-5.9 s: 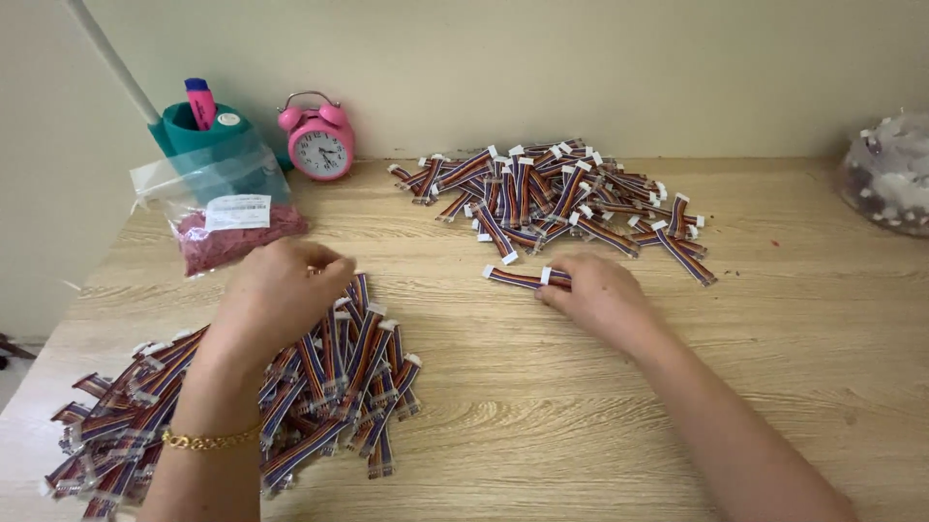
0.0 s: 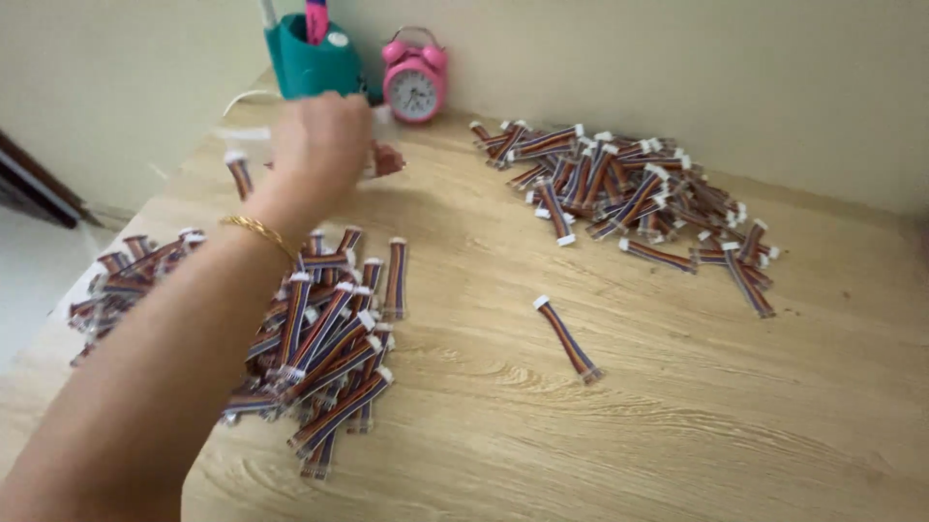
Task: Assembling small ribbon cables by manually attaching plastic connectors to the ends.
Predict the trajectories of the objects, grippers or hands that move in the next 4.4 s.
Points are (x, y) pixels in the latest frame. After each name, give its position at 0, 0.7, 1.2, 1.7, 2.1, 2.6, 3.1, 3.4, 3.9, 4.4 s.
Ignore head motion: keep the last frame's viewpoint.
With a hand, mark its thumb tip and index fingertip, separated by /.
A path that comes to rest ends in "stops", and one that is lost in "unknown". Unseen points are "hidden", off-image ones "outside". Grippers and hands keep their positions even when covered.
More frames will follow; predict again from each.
clear zip bag of red pieces: (363, 157) (714, 232) (752, 233) (700, 242) (712, 243) (707, 245) (689, 254) (692, 255) (685, 257) (680, 262)
striped ribbon cable with white connector: (241, 177) (384, 214) (476, 238) (485, 232) (531, 236) (521, 241) (437, 209) (441, 234) (424, 245) (424, 245)
striped ribbon cable with white connector: hidden (653, 349) (723, 332) (695, 332) (708, 337) (706, 339) (736, 309) stops
left hand: (351, 140)/(353, 146) (752, 128)/(729, 138) (503, 209)/(493, 176) (472, 234)/(466, 232) (521, 231)/(535, 211) (518, 211)/(544, 206) (432, 212)/(423, 213) (416, 225)/(403, 228) (396, 235)/(384, 220) (575, 282)/(576, 274)

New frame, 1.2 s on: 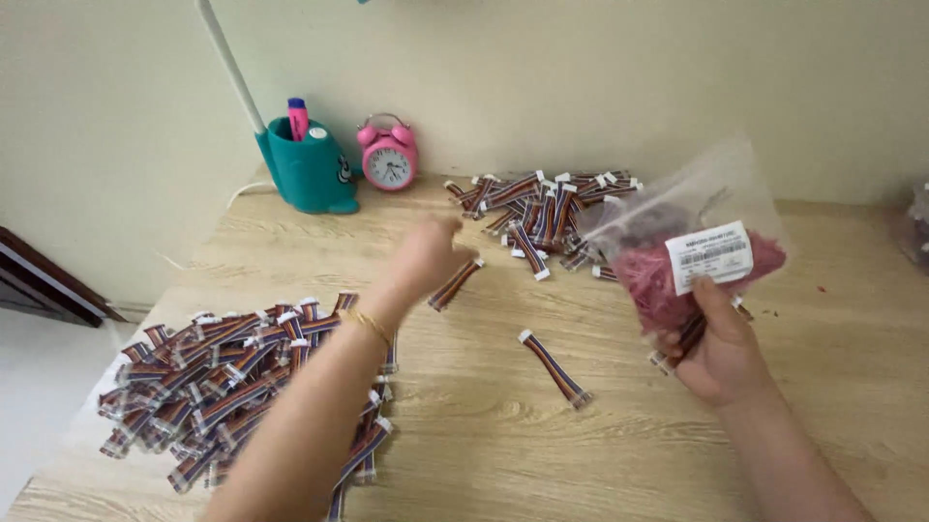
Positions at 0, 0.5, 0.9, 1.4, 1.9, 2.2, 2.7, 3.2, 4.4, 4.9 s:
clear zip bag of red pieces: (691, 246) (652, 260) (661, 260) (657, 262) (648, 272) (652, 272) (643, 275) (639, 281) (647, 270) (653, 267)
striped ribbon cable with white connector: (456, 284) (465, 278) (485, 278) (467, 284) (404, 266) (409, 287) (387, 300) stops
striped ribbon cable with white connector: (685, 339) (663, 344) (674, 346) (673, 348) (698, 316) (701, 318) (698, 322) (697, 321) (703, 315) (711, 318)
left hand: (475, 255)/(463, 227) (456, 281)/(451, 280) (488, 273)/(499, 254) (482, 257)/(504, 249) (413, 267)/(407, 268) (401, 281)/(391, 284) (384, 292)/(372, 279) (550, 312)/(551, 305) (555, 307)/(553, 301) (559, 304)/(560, 297)
right hand: (700, 266)/(671, 281) (671, 279)/(647, 298) (679, 275)/(655, 286) (658, 286)/(654, 280) (644, 313)/(651, 293) (656, 312)/(656, 287) (647, 314)/(649, 297) (640, 310)/(644, 312) (656, 309)/(658, 289) (658, 306)/(665, 305)

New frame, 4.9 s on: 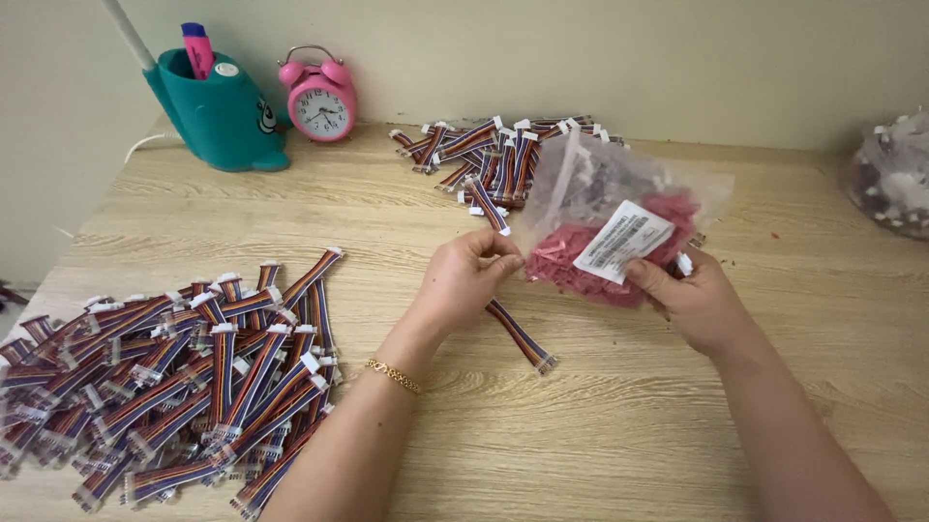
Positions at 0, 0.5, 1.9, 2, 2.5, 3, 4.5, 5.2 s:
clear zip bag of red pieces: (617, 220) (621, 224) (626, 225) (619, 228) (622, 229) (642, 219) stops
striped ribbon cable with white connector: (675, 271) hidden (671, 267) (667, 271) (674, 269) (675, 288) (686, 272) (694, 265)
left hand: (520, 263)/(520, 256) (534, 258)/(538, 252) (538, 261)/(542, 254) (530, 257)/(534, 250) (533, 258)/(539, 249) (552, 271)/(552, 257) (543, 276)/(549, 265) (542, 284)/(538, 274)
right hand: (622, 262)/(629, 259) (602, 277)/(610, 253) (607, 268)/(619, 243) (609, 277)/(619, 246) (607, 265)/(618, 240) (637, 238)/(639, 227) (629, 259)/(632, 234) (635, 251)/(639, 229)

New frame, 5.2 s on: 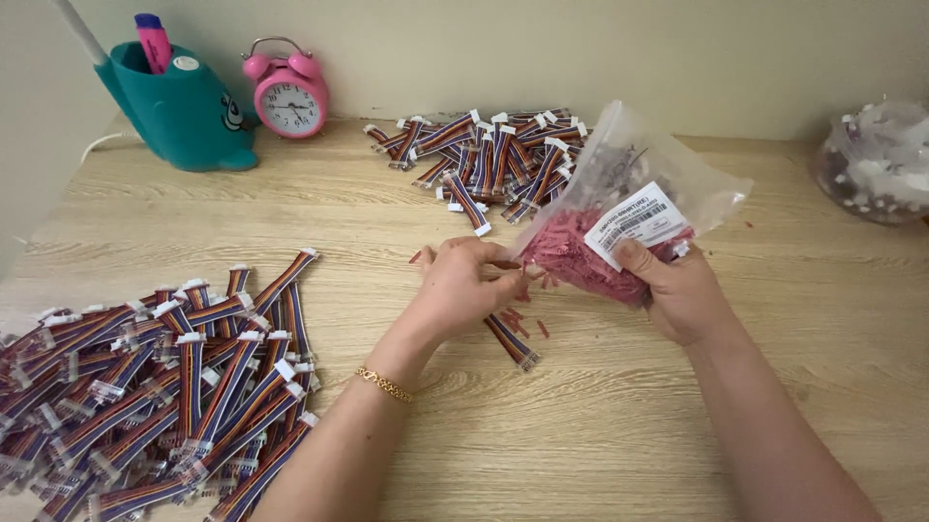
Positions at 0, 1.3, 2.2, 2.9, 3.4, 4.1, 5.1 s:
clear zip bag of red pieces: (627, 210) (619, 218) (608, 221) (616, 217) (617, 215) (627, 211) (619, 222)
striped ribbon cable with white connector: (672, 257) (664, 263) (652, 268) (661, 264) (661, 266) (670, 263) (656, 272)
right hand: (615, 244)/(618, 222) (604, 249)/(608, 219) (597, 261)/(610, 227) (605, 250)/(612, 227) (606, 250)/(609, 229) (612, 241)/(614, 227) (598, 259)/(606, 227)

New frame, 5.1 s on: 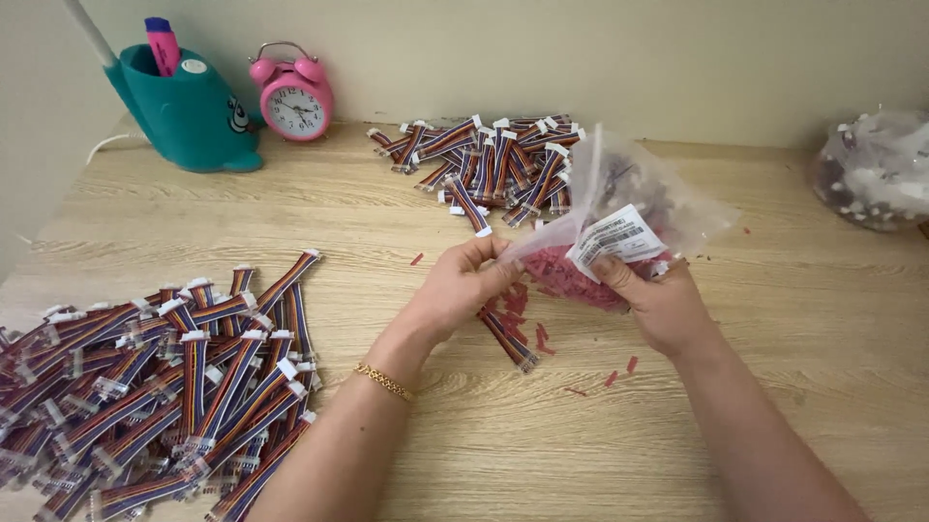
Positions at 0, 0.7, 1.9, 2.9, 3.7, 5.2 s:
left hand: (524, 272)/(519, 269) (515, 294)/(522, 282) (524, 287)/(524, 281) (522, 265)/(519, 257) (535, 269)/(533, 257) (529, 283)/(535, 265)
right hand: (596, 262)/(605, 230) (607, 246)/(611, 228) (604, 245)/(608, 230) (607, 260)/(616, 232) (597, 258)/(607, 225) (606, 248)/(612, 218)

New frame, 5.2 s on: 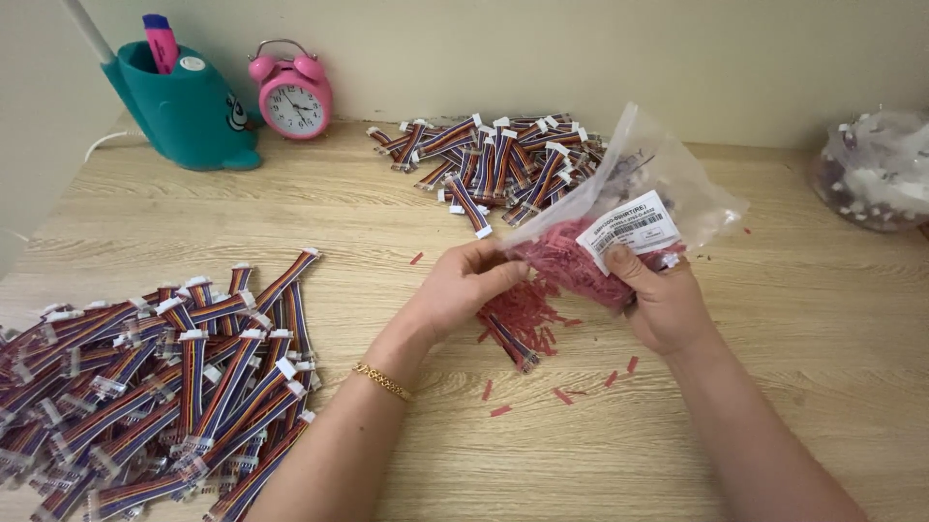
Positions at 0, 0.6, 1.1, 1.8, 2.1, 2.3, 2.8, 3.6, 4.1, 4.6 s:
clear zip bag of red pieces: (624, 215) (601, 209) (617, 203) (609, 207) (628, 198) (613, 200) (555, 227) (549, 248) (607, 193) (798, 128)
striped ribbon cable with white connector: (660, 270) (634, 289) (668, 267) (663, 268) (668, 268) (649, 274) (599, 296) (618, 205) (701, 132) (896, 54)
left hand: (528, 281)/(535, 263) (521, 232)/(527, 228) (502, 266)/(503, 268) (510, 270)/(510, 265) (511, 280)/(512, 267) (521, 288)/(524, 261) (546, 243)/(546, 251) (528, 239)/(539, 243) (462, 183)/(489, 180) (458, 203)/(474, 207)
right hand: (605, 246)/(611, 216) (617, 237)/(616, 240) (627, 222)/(645, 234) (626, 228)/(640, 237) (643, 216)/(648, 235) (637, 222)/(636, 242) (588, 248)/(584, 274) (564, 213)/(567, 198) (654, 144)/(654, 137) (877, 58)/(855, 72)

